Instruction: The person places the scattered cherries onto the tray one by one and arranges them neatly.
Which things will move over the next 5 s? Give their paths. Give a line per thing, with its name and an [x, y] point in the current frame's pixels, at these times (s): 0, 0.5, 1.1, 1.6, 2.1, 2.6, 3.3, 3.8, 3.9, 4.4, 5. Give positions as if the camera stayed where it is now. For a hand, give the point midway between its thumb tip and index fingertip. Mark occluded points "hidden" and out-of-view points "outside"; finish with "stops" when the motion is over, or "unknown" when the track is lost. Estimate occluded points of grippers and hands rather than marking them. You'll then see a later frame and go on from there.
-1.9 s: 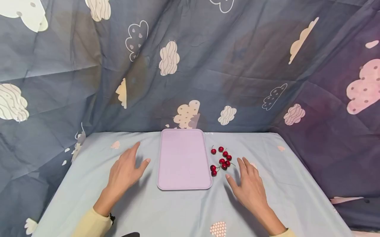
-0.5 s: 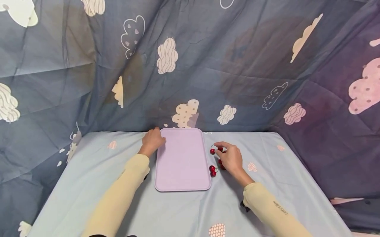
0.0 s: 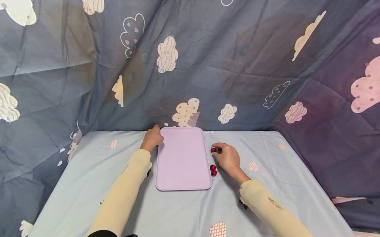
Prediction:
red cherry: [213, 150] [213, 151] [192, 141] [180, 135] [175, 133] stops
right hand: [219, 150] [219, 151] [198, 141] [186, 135] [181, 134] [179, 134] [178, 135] [182, 130] [186, 130] [218, 142] [232, 162]

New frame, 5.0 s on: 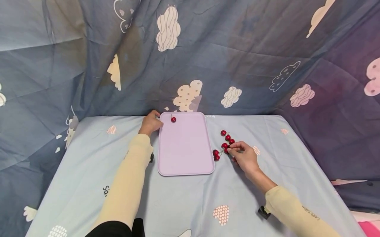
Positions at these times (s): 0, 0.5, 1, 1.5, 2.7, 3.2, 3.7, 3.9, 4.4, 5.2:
red cherry: [226, 151] [226, 151] [225, 150] [199, 128] [179, 120] stops
right hand: [235, 148] [232, 151] [232, 151] [206, 128] [185, 119] [184, 119] [189, 114] [197, 116] [233, 131] [236, 145]

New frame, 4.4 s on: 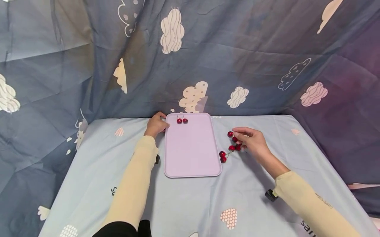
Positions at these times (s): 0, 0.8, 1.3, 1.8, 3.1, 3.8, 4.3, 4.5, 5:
red cherry: [238, 147] [238, 147] [238, 147] [239, 142] [194, 120] stops
right hand: [240, 132] [244, 146] [243, 148] [244, 142] [200, 121] [198, 122] [197, 121] [197, 122] [202, 117]

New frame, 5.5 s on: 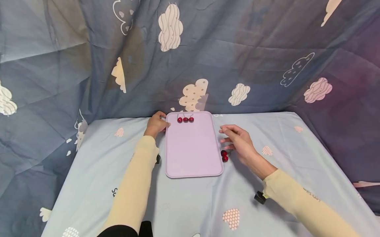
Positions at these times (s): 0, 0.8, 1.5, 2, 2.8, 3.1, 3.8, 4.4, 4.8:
red cherry: hidden [242, 140] [242, 140] [244, 140] [223, 126] [209, 120] [199, 119] stops
right hand: [227, 128] [252, 137] [248, 139] [251, 139] [229, 125] [215, 120] [204, 118] stops

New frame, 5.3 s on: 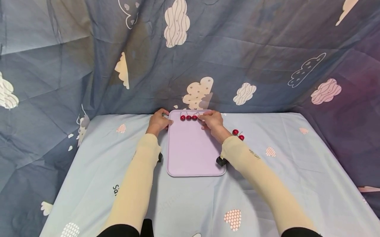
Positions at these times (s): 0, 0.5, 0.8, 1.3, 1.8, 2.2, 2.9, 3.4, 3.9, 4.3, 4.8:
red cherry: [241, 138] [241, 138] [241, 138] [241, 138] [241, 137] [242, 137] [229, 130] [198, 124] [183, 128] stops
right hand: [207, 116] [225, 122] [237, 134] [252, 136] [248, 136] [247, 137] [234, 129] [203, 123] [189, 128] stops

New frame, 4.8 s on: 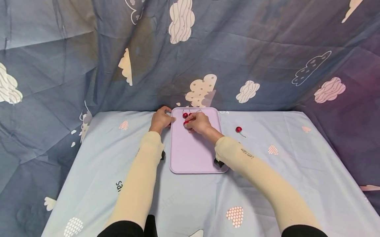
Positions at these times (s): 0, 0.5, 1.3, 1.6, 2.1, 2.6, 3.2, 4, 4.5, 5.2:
red cherry: [239, 130] [239, 130] [239, 130] [239, 130] [239, 130] [239, 130] [238, 131] [226, 122] [198, 119] [192, 123]
right hand: [191, 124] [191, 123] [222, 121] [246, 129] [251, 130] [248, 128] [244, 130] [232, 121] [204, 120] [199, 124]

